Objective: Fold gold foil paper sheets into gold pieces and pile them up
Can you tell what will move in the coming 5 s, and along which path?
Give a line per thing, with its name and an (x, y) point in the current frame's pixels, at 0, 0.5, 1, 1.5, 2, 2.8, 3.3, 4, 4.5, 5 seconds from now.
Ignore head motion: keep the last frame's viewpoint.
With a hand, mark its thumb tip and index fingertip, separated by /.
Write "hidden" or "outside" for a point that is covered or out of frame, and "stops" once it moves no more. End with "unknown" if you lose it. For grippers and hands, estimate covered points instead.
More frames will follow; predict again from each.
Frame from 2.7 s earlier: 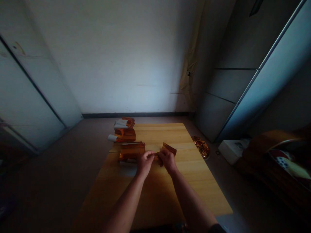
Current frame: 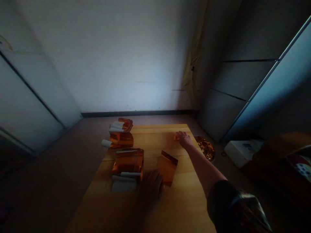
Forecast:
gold foil sheet with white back: (167, 168) (167, 168) (158, 178) (155, 181) (150, 189) (149, 188) (149, 185) (152, 182) (153, 183) (154, 179)
large stack of gold foil sheets: (128, 166) (128, 166) (127, 166) (122, 159) stops
left hand: (160, 184)/(163, 178) (160, 182)/(163, 177) (151, 181)/(156, 175) (143, 179)/(150, 167) (150, 185)/(154, 181) (148, 177)/(150, 164) (144, 174)/(150, 167) (148, 174)/(149, 169) (148, 174)/(150, 168) (147, 171)/(150, 166)
right hand: (181, 137)/(177, 134) (181, 139)/(179, 137) (169, 165)/(166, 161) (167, 168)/(167, 157) (167, 190)/(164, 181) (159, 167)/(158, 168) (160, 164)/(159, 164) (160, 163)/(159, 163) (163, 166)/(164, 160) (156, 174)/(161, 161)

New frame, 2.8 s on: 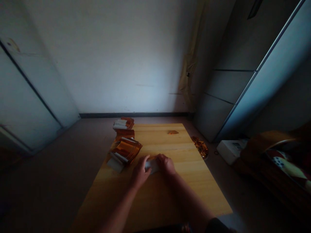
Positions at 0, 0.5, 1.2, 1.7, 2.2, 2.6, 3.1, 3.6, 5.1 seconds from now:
gold foil sheet with white back: (153, 165) (152, 166) (153, 164) (155, 163) (155, 160) (155, 162) (155, 161) (153, 162) (152, 154)
left hand: (148, 168)/(150, 157) (145, 166)/(150, 160) (148, 166)/(148, 162) (148, 165)/(149, 161) (148, 163)/(150, 159) (147, 164)/(150, 159) (146, 166)/(149, 158) (148, 168)/(149, 158) (146, 157)/(151, 143)
right hand: (158, 160)/(157, 161) (158, 157)/(157, 157) (159, 156)/(157, 157) (161, 159)/(162, 153) (155, 166)/(159, 155) (162, 166)/(162, 154) (165, 164)/(162, 156) (159, 169)/(157, 161) (152, 159)/(152, 153)

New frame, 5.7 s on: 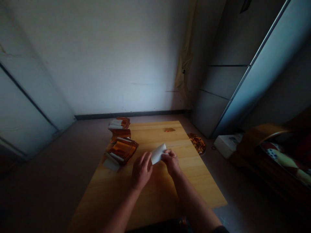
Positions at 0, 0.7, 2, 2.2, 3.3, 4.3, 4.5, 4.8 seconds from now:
gold foil sheet with white back: (158, 154) (152, 160) (153, 156) stops
left hand: (150, 164)/(151, 153) (140, 151)/(143, 151) (150, 159)/(148, 148) (150, 157)/(150, 150) (148, 159)/(149, 158) (149, 162)/(150, 159) (149, 162)/(150, 159) (145, 163)/(150, 159)
right hand: (163, 155)/(166, 154) (160, 171)/(160, 167) (159, 153)/(160, 154) (159, 152)/(159, 154) (160, 151)/(160, 152) (155, 162)/(158, 159) (159, 161)/(159, 159) (166, 158)/(162, 157)

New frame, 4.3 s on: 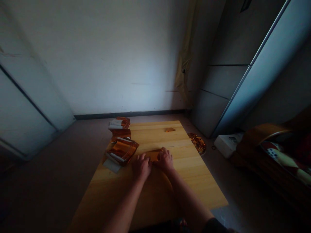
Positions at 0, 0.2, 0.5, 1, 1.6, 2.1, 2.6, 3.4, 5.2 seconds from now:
left hand: (150, 162)/(150, 159) (149, 162)/(150, 159) (145, 163)/(150, 159) (150, 163)/(150, 159) (151, 165)/(154, 161) (155, 169)/(155, 164) (148, 160)/(150, 156) (148, 159)/(149, 157) (147, 161)/(148, 156)
right hand: (156, 162)/(158, 159) (159, 161)/(160, 158) (166, 158)/(162, 157) (160, 163)/(160, 161) (158, 167)/(161, 163) (158, 167)/(159, 165) (160, 158)/(159, 156) (160, 158)/(160, 155) unknown

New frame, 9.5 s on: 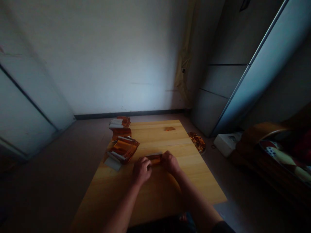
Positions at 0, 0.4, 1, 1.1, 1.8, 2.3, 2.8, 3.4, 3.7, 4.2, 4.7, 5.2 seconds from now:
gold foil sheet with white back: (155, 159) (155, 159) (155, 158) (155, 159) (155, 162) (157, 159) (157, 162) (157, 163) (157, 163) (156, 163) (157, 166) (156, 166)
left hand: (148, 166)/(151, 167) (149, 165)/(150, 164) (150, 165)/(150, 159) (149, 165)/(150, 162) (145, 169)/(152, 164) (154, 169)/(162, 165) (154, 174)/(157, 168) (155, 170)/(156, 168) (152, 170)/(157, 167) stops
right hand: (163, 159)/(162, 161) (163, 160)/(163, 155) (162, 161)/(161, 161) (164, 161)/(162, 162) (164, 168)/(163, 167) (162, 169)/(162, 167) (160, 175)/(164, 168) (161, 160)/(161, 149) (158, 160)/(160, 153) (159, 155)/(158, 155) (156, 163)/(155, 162) (155, 162)/(155, 162)

